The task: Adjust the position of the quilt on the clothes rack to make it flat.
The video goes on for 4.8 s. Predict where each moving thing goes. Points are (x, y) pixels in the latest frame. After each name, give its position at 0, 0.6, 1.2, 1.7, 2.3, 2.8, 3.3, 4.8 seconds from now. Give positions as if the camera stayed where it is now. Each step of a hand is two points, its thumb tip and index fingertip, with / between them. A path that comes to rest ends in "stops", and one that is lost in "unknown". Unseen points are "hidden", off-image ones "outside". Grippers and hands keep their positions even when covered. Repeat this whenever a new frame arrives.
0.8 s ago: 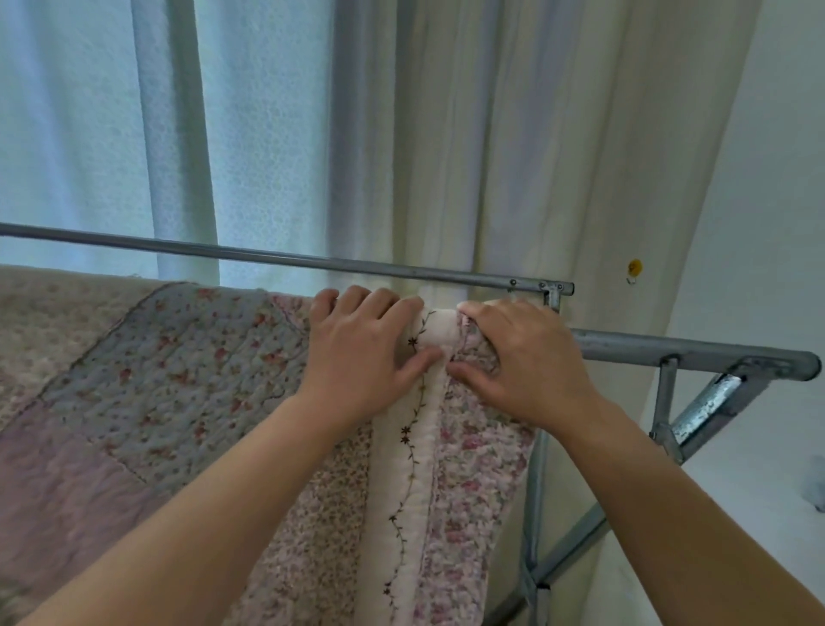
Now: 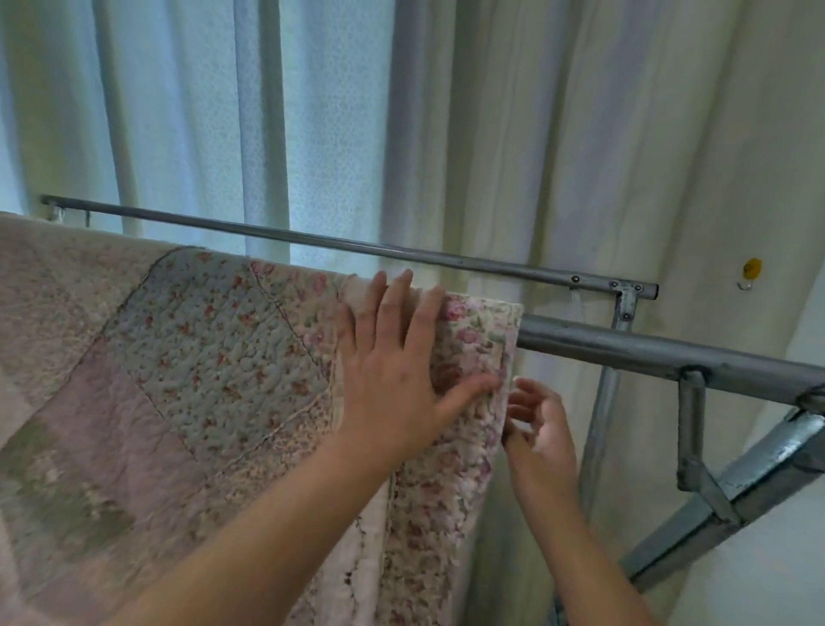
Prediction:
floral patchwork quilt: (226, 432) (234, 468) (240, 496) (237, 501) (242, 513) (235, 489) (233, 491) (196, 477)
left hand: (496, 371)/(433, 288) (409, 460)/(430, 386) (436, 504)/(420, 426) (466, 503)/(433, 424) (442, 433)/(444, 402) (421, 519)/(406, 534) (449, 542)/(428, 559) (439, 332)/(417, 285)
right hand: (493, 407)/(504, 380) (456, 399)/(449, 402) (436, 436)/(432, 423) (442, 456)/(420, 448) (483, 377)/(487, 414) (458, 447)/(465, 471) (461, 490)/(471, 514) (486, 385)/(488, 387)

